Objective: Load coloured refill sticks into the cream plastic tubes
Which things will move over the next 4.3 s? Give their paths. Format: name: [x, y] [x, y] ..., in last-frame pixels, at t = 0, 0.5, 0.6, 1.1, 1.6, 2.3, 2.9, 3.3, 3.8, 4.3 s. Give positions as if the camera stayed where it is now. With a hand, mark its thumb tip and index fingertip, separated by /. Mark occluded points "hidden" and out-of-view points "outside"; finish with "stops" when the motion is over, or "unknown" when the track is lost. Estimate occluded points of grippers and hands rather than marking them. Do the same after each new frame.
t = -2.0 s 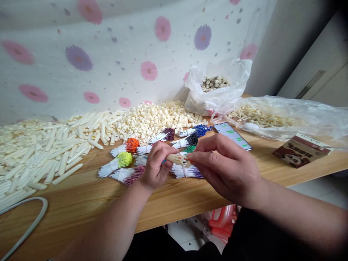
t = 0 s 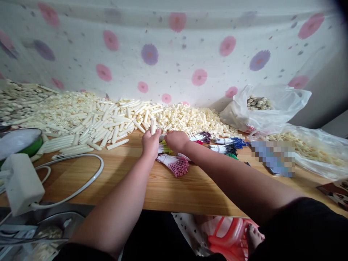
cream plastic pen tube: [153, 128] [212, 147] [233, 150] [243, 152] [241, 162] [245, 164] [251, 167] [250, 163] [242, 157] [182, 127]
yellow refill stick: hidden [212, 165] [237, 158] [270, 163] outside [304, 171] [282, 170] hidden hidden hidden
left hand: [162, 130]/[161, 131] [220, 159]/[216, 159] [245, 164]/[237, 166] [263, 167]/[252, 169] [251, 165]/[247, 165] [256, 172]/[245, 166] [259, 170]/[249, 169] [256, 167]/[247, 164] [245, 160]/[239, 158] [191, 131]/[187, 137]
right hand: [170, 142]/[168, 142] [227, 155]/[223, 159] [245, 159]/[240, 161] [275, 165]/[270, 164] outside [319, 179]/[314, 180] [293, 175]/[287, 174] [279, 169]/[277, 170] [271, 161]/[265, 161] [203, 162]/[198, 164]

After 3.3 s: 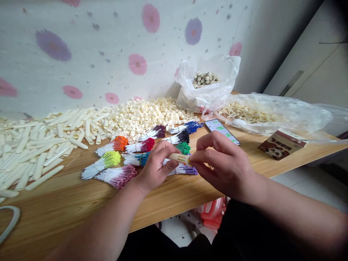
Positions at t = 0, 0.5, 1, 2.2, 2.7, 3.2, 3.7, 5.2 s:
cream plastic pen tube: [179, 158] [176, 151] [88, 143] [143, 168] [168, 150] [161, 156] [163, 156] [167, 155]
pink refill stick: hidden hidden hidden [154, 182] [180, 150] [175, 154] [175, 153] [179, 153]
left hand: [179, 163]/[182, 157] [177, 155]/[176, 152] [97, 146]/[107, 150] [145, 176]/[142, 179] [180, 156]/[176, 165] [177, 158]/[173, 165] [177, 159]/[172, 166] [179, 160]/[175, 171]
right hand: [195, 160]/[192, 163] [192, 152]/[186, 154] [137, 172]/[136, 175] [167, 171]/[170, 174] [230, 131]/[224, 130] [234, 135]/[229, 137] [240, 140]/[236, 142] [185, 152]/[181, 151]

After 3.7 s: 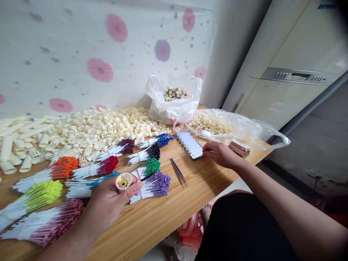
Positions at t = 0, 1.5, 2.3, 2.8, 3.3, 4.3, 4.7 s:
cream plastic pen tube: [124, 183] [129, 181] [123, 187] [130, 197] [134, 191] [61, 149] [81, 155]
pink refill stick: [140, 176] [142, 178] [137, 188] [127, 229] [141, 197] hidden hidden
left hand: [142, 184]/[135, 193] [143, 186]/[138, 200] [139, 190]/[141, 190] [142, 193]/[138, 201] [126, 201]/[143, 184] [73, 155]/[88, 162] [96, 155]/[95, 162]
right hand: [206, 153]/[204, 155] [148, 177]/[145, 175] [150, 184]/[149, 189] [149, 233]/[127, 253] [151, 192]/[139, 198] [137, 175]/[135, 177] [106, 179]/[108, 179]

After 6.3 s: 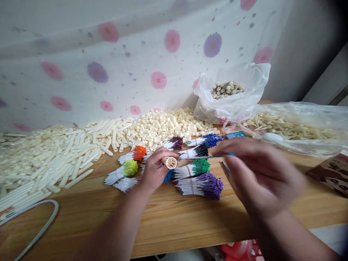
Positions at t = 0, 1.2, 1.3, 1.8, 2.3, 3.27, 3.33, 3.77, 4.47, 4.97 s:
cream plastic pen tube: [170, 162] [173, 167] [174, 164] [174, 160] [174, 156] [146, 140] [146, 141] [151, 142] [166, 152] [163, 157]
light blue refill stick: [209, 157] [188, 173] [190, 167] [183, 162] hidden hidden hidden hidden hidden hidden
red refill stick: hidden hidden hidden hidden hidden hidden hidden hidden [165, 169] [174, 167]
left hand: [179, 162]/[179, 159] [179, 166]/[179, 165] [179, 168]/[179, 161] [173, 163]/[177, 155] [174, 159]/[172, 153] [154, 144]/[153, 147] [154, 145]/[153, 147] [158, 146]/[157, 148] [174, 160]/[171, 163] [176, 161]/[176, 165]
right hand: [218, 160]/[218, 160] [194, 179]/[188, 178] [196, 173]/[189, 171] [190, 162]/[186, 164] [186, 158]/[184, 161] [165, 155]/[166, 156] [165, 154]/[167, 156] [173, 155]/[170, 154] [176, 153]/[175, 156] [179, 156]/[174, 154]

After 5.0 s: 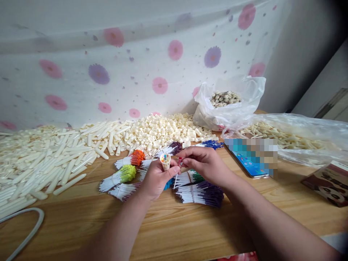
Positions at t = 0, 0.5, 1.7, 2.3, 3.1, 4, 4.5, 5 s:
cream plastic pen tube: [165, 162] [167, 169] [170, 171] [172, 161] [139, 142] [166, 154] [161, 152] [145, 149]
left hand: [179, 167]/[179, 171] [178, 165]/[177, 165] [178, 168]/[178, 166] [171, 164]/[171, 154] [142, 144]/[147, 147] [166, 161]/[168, 157] [163, 155]/[164, 155] [153, 148]/[155, 149]

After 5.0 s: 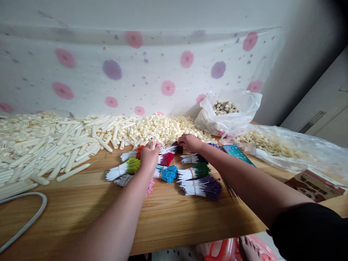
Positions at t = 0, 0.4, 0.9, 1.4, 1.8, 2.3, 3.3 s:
cream plastic pen tube: [152, 144] [167, 152] [167, 154] [168, 162] [170, 164] [176, 161] [180, 152]
dark maroon refill stick: [181, 148] [181, 150] [187, 153] [201, 149] [198, 164] [188, 160] hidden
left hand: [160, 144]/[161, 146] [177, 154]/[177, 159] [184, 158]/[183, 161] [183, 155]/[184, 157] [180, 155]/[179, 161] [182, 158]/[182, 156] [181, 156]/[177, 148]
right hand: [181, 143]/[180, 145] [186, 148]/[184, 151] [191, 153]/[188, 153] [214, 152]/[212, 151] [212, 170]/[208, 169] [193, 165]/[189, 165] [193, 154]/[189, 156]

